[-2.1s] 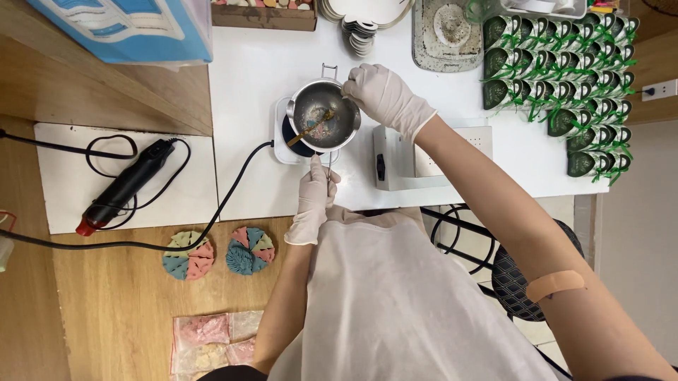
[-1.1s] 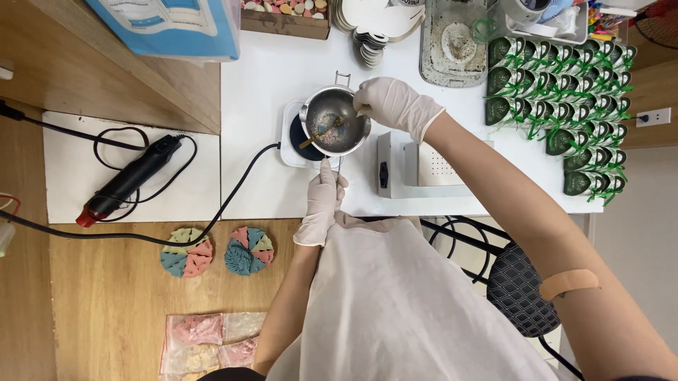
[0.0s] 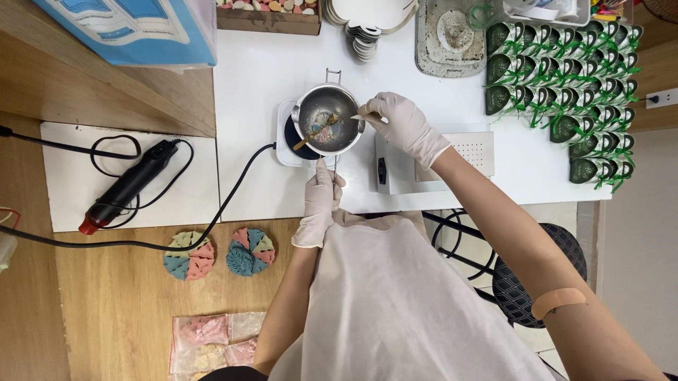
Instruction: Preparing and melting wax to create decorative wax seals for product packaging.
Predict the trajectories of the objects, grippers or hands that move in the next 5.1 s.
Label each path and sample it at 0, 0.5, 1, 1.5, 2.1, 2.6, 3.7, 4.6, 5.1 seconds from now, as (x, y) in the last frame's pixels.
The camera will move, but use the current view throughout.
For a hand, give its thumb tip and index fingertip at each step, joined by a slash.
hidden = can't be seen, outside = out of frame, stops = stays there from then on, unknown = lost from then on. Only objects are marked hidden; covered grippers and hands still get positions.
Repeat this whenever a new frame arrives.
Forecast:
small pointed scraper tool: (361, 116) (357, 126) (353, 130) (350, 135) (349, 131) (363, 137) (343, 124) (343, 143) (355, 130)
right hand: (365, 117)/(363, 113) (355, 127)/(358, 121) (352, 132)/(354, 127) (348, 140)/(349, 135) (347, 135)/(351, 124) (365, 148)/(361, 139) (347, 126)/(346, 125) (345, 145)/(346, 139) (356, 132)/(358, 126)

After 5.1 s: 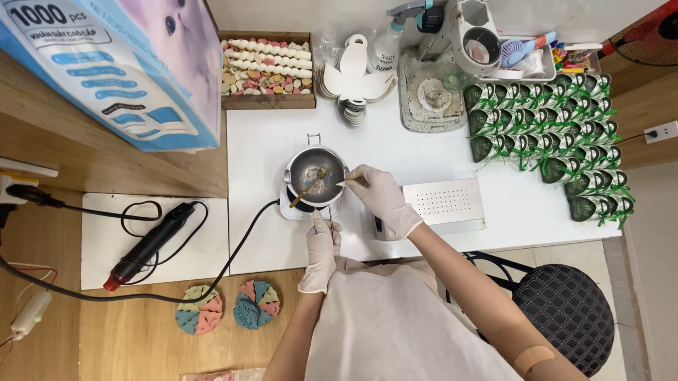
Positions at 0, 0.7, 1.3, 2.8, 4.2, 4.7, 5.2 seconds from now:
small gold stirring spoon: (307, 188) (307, 188) (307, 188) (322, 184) (327, 176) (327, 178) (330, 186)
small pointed scraper tool: (347, 182) (342, 150) (401, 166) (318, 193) (319, 192) (316, 194) (330, 191)
left hand: (315, 212)/(336, 231) (316, 213)/(337, 232) (312, 221)/(335, 240) (306, 212)/(309, 218) (308, 204)/(313, 210) (307, 204)/(312, 206) (308, 209)/(315, 218)
right hand: (348, 183)/(351, 179) (342, 151)/(343, 147) (401, 169)/(401, 165) (318, 199)/(320, 193) (322, 193)/(321, 185) (321, 195)/(321, 188) (330, 192)/(332, 187)

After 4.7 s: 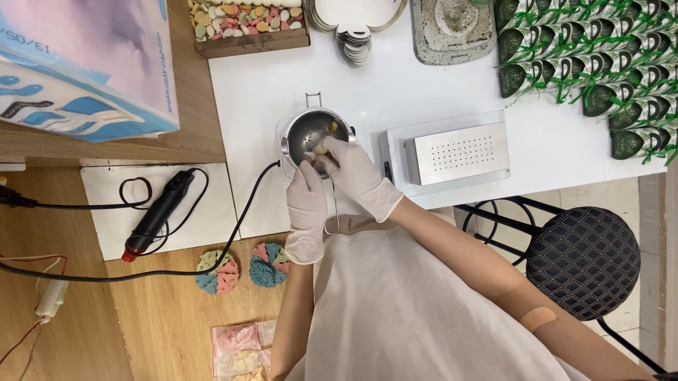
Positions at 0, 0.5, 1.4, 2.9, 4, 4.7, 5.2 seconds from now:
small gold stirring spoon: (322, 144) (324, 154) (322, 158) (319, 156) (320, 155) (316, 150) (319, 150)
small pointed scraper tool: (317, 156) (333, 150) (319, 160) (319, 159) (323, 154) (322, 162) (318, 173)
left hand: (309, 165)/(316, 165) (310, 171)/(319, 179) (306, 176)/(318, 184) (307, 180)/(317, 185) (307, 175)/(317, 181) (301, 171)/(312, 175) (302, 172)/(313, 176)
right hand: (323, 156)/(322, 148) (333, 151)/(336, 145) (323, 161)/(323, 154) (323, 161)/(322, 156) (327, 157)/(327, 150) (324, 166)/(324, 159) (321, 172)/(322, 166)

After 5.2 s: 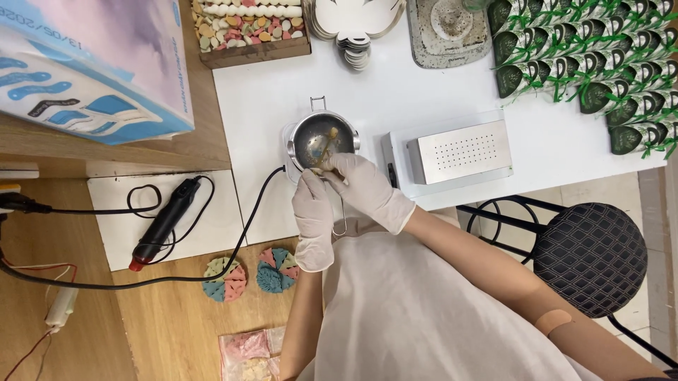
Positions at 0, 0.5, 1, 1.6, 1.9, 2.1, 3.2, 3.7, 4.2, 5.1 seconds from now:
small pointed scraper tool: (325, 173) (330, 159) (335, 149) (331, 167) (335, 156) (327, 164) (334, 142) (341, 138) (348, 143) (348, 139)
left hand: (309, 172)/(320, 177) (309, 172)/(320, 175) (305, 174)/(318, 182) (307, 161)/(322, 174) (306, 159)/(322, 171) (309, 162)/(323, 170) (300, 177)/(316, 188) (308, 177)/(314, 179) (313, 181)/(309, 179) (342, 161)/(325, 133)
right hand: (328, 171)/(329, 165) (332, 163)/(334, 159) (338, 155)/(339, 149) (333, 168)/(335, 163) (342, 161)/(343, 154) (327, 165)/(330, 160) (336, 148)/(340, 144) (344, 142)/(346, 137) (349, 145)/(355, 143) (352, 144)/(350, 141)

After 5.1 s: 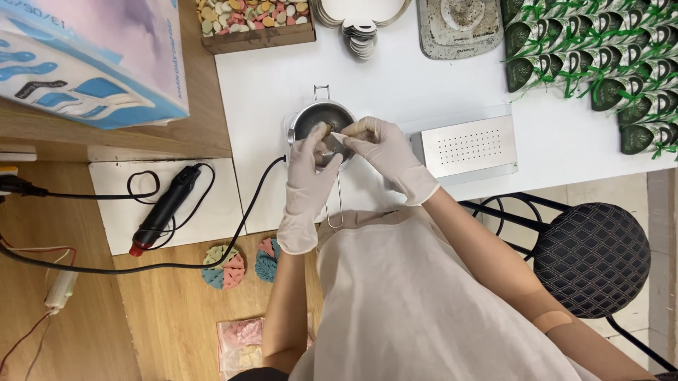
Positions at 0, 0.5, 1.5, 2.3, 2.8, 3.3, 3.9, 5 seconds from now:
small gold stirring spoon: (322, 143) (326, 140) (324, 137) (319, 148) (316, 155) (313, 151) (328, 160) (322, 155)
small pointed scraper tool: (343, 137) (342, 144) (342, 141) (340, 136) (343, 135) (344, 140) (326, 152) (328, 142)
left hand: (336, 158)/(320, 130) (339, 151)/(338, 134) (335, 154)/(322, 149) (333, 152)/(326, 132) (286, 176)/(312, 196) (314, 178)/(322, 185) (327, 185)/(336, 192) (321, 184)/(328, 184)
right hand: (347, 141)/(345, 138) (347, 149)/(347, 140) (348, 146)/(351, 139) (345, 138)/(351, 132) (342, 139)/(349, 130) (344, 144)/(345, 131) (329, 156)/(328, 149) (331, 150)/(330, 144)

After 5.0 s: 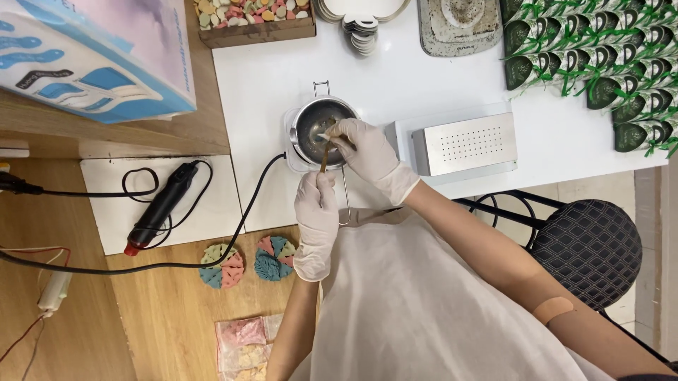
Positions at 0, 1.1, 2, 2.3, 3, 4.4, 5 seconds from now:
small gold stirring spoon: (326, 150) (329, 142) (330, 149) (326, 131) (330, 145) (336, 152) (342, 140)
small pointed scraper tool: (331, 137) (347, 127) (329, 152) (328, 154) (331, 143) (340, 147) (354, 144)
left hand: (323, 180)/(330, 180) (320, 184)/(325, 186) (321, 177)/(329, 182) (319, 168)/(325, 174) (325, 169)/(330, 175) (317, 164)/(329, 172) (320, 155)/(328, 163)
right hand: (334, 145)/(332, 139) (346, 128)/(350, 122) (333, 155)/(332, 147) (333, 155)/(333, 148) (334, 147)/(335, 141) (339, 153)/(343, 146) (346, 151)/(348, 145)

